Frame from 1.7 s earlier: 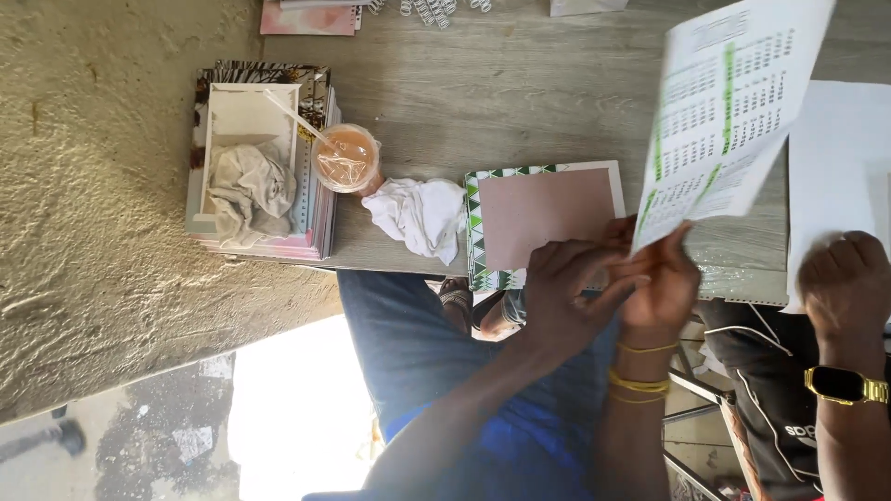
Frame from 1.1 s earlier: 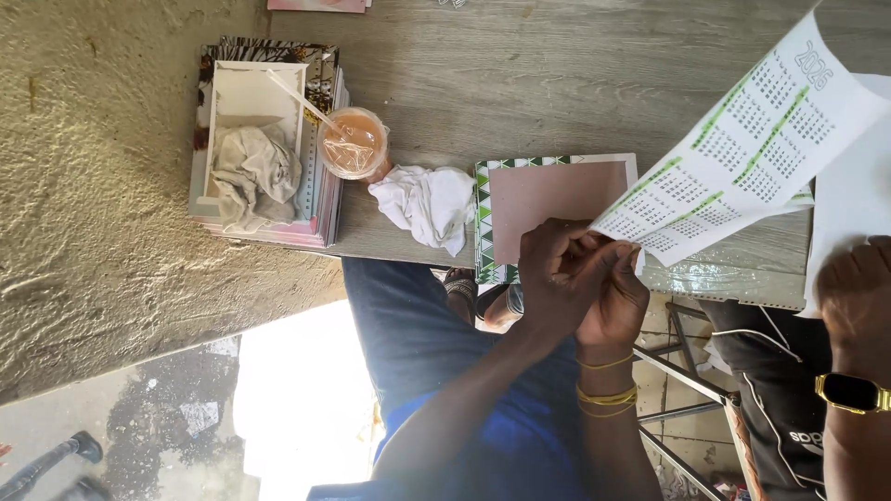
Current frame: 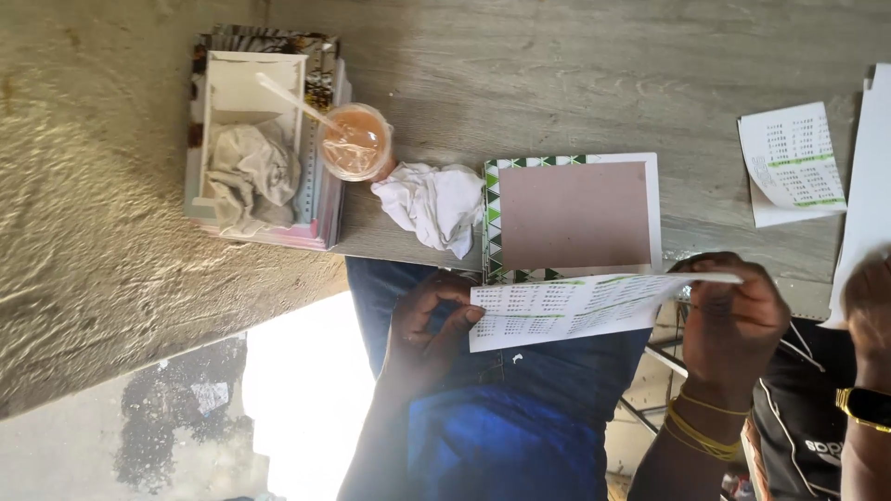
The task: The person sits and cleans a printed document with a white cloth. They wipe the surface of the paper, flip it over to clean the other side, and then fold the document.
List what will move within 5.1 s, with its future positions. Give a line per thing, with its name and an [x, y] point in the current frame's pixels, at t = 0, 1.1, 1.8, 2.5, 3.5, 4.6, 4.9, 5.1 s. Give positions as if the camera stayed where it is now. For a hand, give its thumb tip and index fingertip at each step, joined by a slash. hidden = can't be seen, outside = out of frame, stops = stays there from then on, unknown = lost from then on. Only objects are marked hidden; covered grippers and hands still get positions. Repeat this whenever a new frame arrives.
white calendar sheet with green stripes: [585, 306] [575, 208] stops
left hand: [476, 306]/[474, 302] [492, 201]/[505, 173] [492, 204]/[499, 170] [492, 206]/[496, 162] stops
right hand: [714, 285]/[709, 268] [656, 190]/[654, 167] [662, 190]/[647, 165] stops

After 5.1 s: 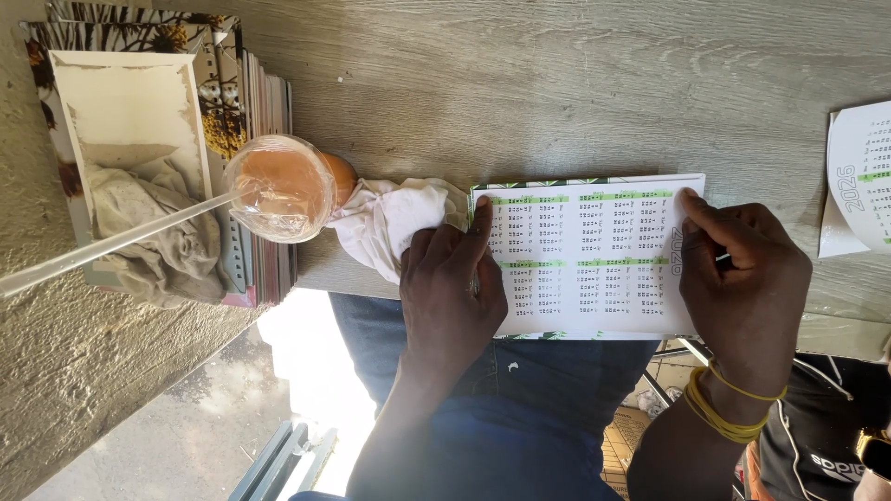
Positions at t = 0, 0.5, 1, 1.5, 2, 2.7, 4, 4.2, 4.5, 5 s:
right hand: [700, 229]/[685, 195] [702, 227]/[686, 194] [700, 226]/[686, 193] [700, 225]/[685, 193] [701, 224]/[686, 192] [702, 222]/[683, 197] [702, 223]/[682, 195] [702, 223]/[683, 196] [706, 222]/[724, 188] [599, 318]/[595, 251]

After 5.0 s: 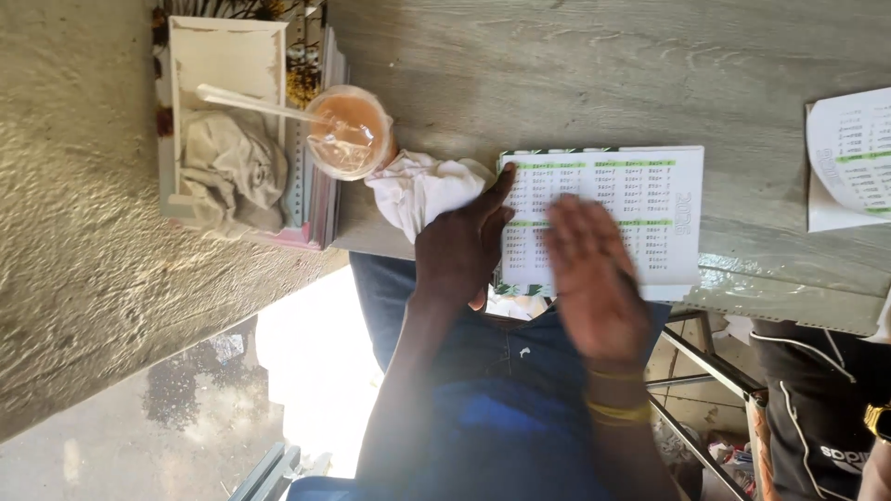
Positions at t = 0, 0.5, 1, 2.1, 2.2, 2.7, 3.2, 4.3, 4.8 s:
white cloth: [423, 189] [424, 201] [692, 295] [668, 240] [616, 255] [643, 125] [715, 201] [550, 269] [577, 264]
left hand: [507, 214]/[515, 166] [442, 236]/[410, 188] [522, 436]/[536, 450] [556, 208]/[532, 148] [550, 210]/[532, 146] [552, 226]/[540, 156] [557, 216]/[535, 155] [569, 181]/[570, 130] [561, 169]/[561, 116]
right hand: [613, 260]/[609, 203] [473, 374]/[452, 314] [575, 373]/[579, 304] [638, 291]/[666, 253] [575, 303]/[597, 258] [605, 168]/[642, 148] [685, 218]/[711, 200] [527, 309]/[541, 282] [548, 294]/[570, 281]

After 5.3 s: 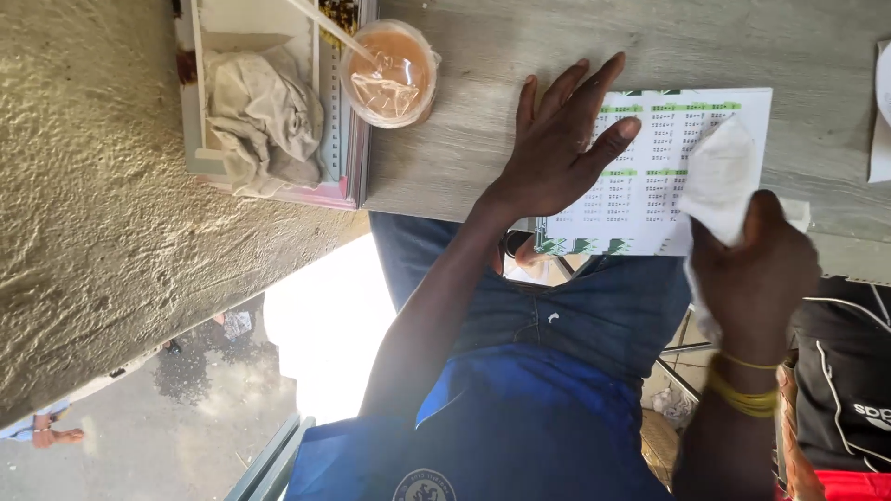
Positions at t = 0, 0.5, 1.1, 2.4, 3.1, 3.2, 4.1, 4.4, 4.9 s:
white cloth: [724, 181] [648, 131] [588, 207] [765, 35] [755, 55] [735, 95] [533, 260] [496, 160] [474, 140]
left hand: [631, 125]/[619, 62] [619, 120]/[618, 60] [739, 202]/[756, 120] [690, 214]/[702, 143] [632, 133]/[606, 56] [629, 133]/[599, 61] [522, 310]/[537, 244] [468, 188]/[485, 148] [469, 155]/[454, 119]
right hand: [688, 221]/[727, 237] [614, 181]/[655, 183] [631, 236]/[642, 207] [769, 88]/[809, 57] [753, 111]/[792, 92] [744, 158]/[781, 138] [595, 291]/[627, 224] [578, 276]/[619, 220] [570, 278]/[629, 204]

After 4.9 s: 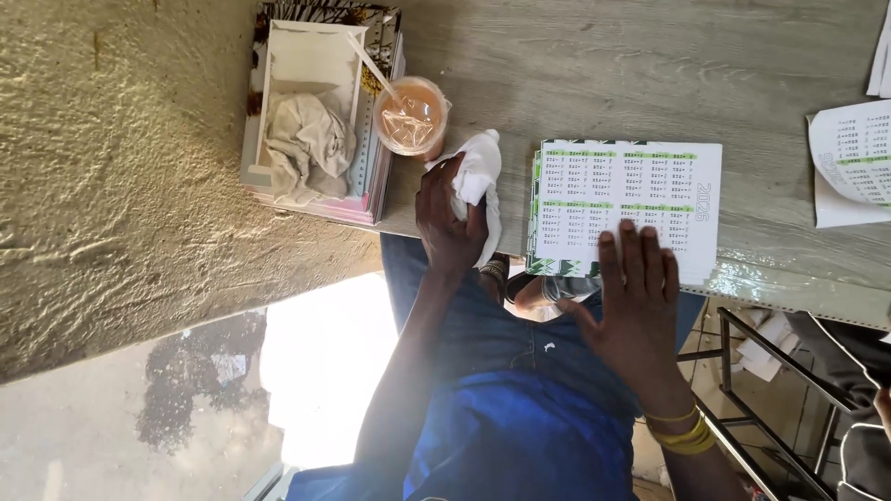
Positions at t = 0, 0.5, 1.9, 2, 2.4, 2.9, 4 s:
white calendar sheet with green stripes: [628, 206] [617, 228] [619, 224] [621, 223] [613, 226] [635, 224] [672, 216]
white cloth: [475, 178] [475, 184] [473, 179] [474, 179] [485, 178] [491, 178] [493, 181]
left hand: [470, 190]/[459, 160] [473, 190]/[458, 159] [473, 191]/[456, 162] [473, 192]/[457, 162] [512, 216]/[469, 155] [541, 216]/[492, 163] [543, 214]/[490, 165]
right hand: [554, 300]/[602, 234] [562, 324]/[594, 270] [618, 251]/[650, 163] [618, 251]/[651, 165] [716, 254]/[740, 215] [709, 272]/[719, 241] [755, 289]/[766, 255]

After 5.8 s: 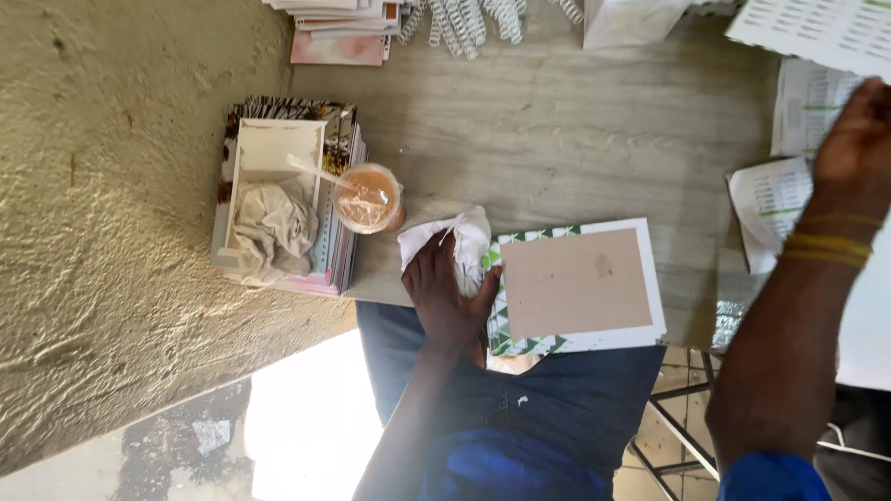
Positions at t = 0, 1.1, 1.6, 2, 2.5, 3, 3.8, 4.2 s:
stack of cardboard covers with green patterned borders: [576, 287] [569, 331] [566, 368] [642, 297] [629, 307] [581, 293] stops
white cloth: [452, 244] [469, 206] [469, 206] [469, 206] [469, 206] [455, 190] [448, 187] [448, 187]
curled white calendar sheet with green stripes: [770, 209] [770, 209] [770, 209] [770, 209] [770, 209] [770, 209] [761, 221] [737, 273]
left hand: [497, 268]/[452, 232] [503, 339]/[483, 342] [516, 356]/[510, 340] [559, 313]/[558, 263] [579, 335]/[557, 238] [559, 279]/[494, 217] [546, 269]/[488, 216] [593, 332]/[593, 311]
right hand: outside [584, 300]/[591, 272] [637, 388]/[624, 405] [688, 335]/[702, 369] [673, 346]/[708, 271] [633, 263]/[633, 274] [777, 224]/[824, 198] [764, 290]/[770, 258]

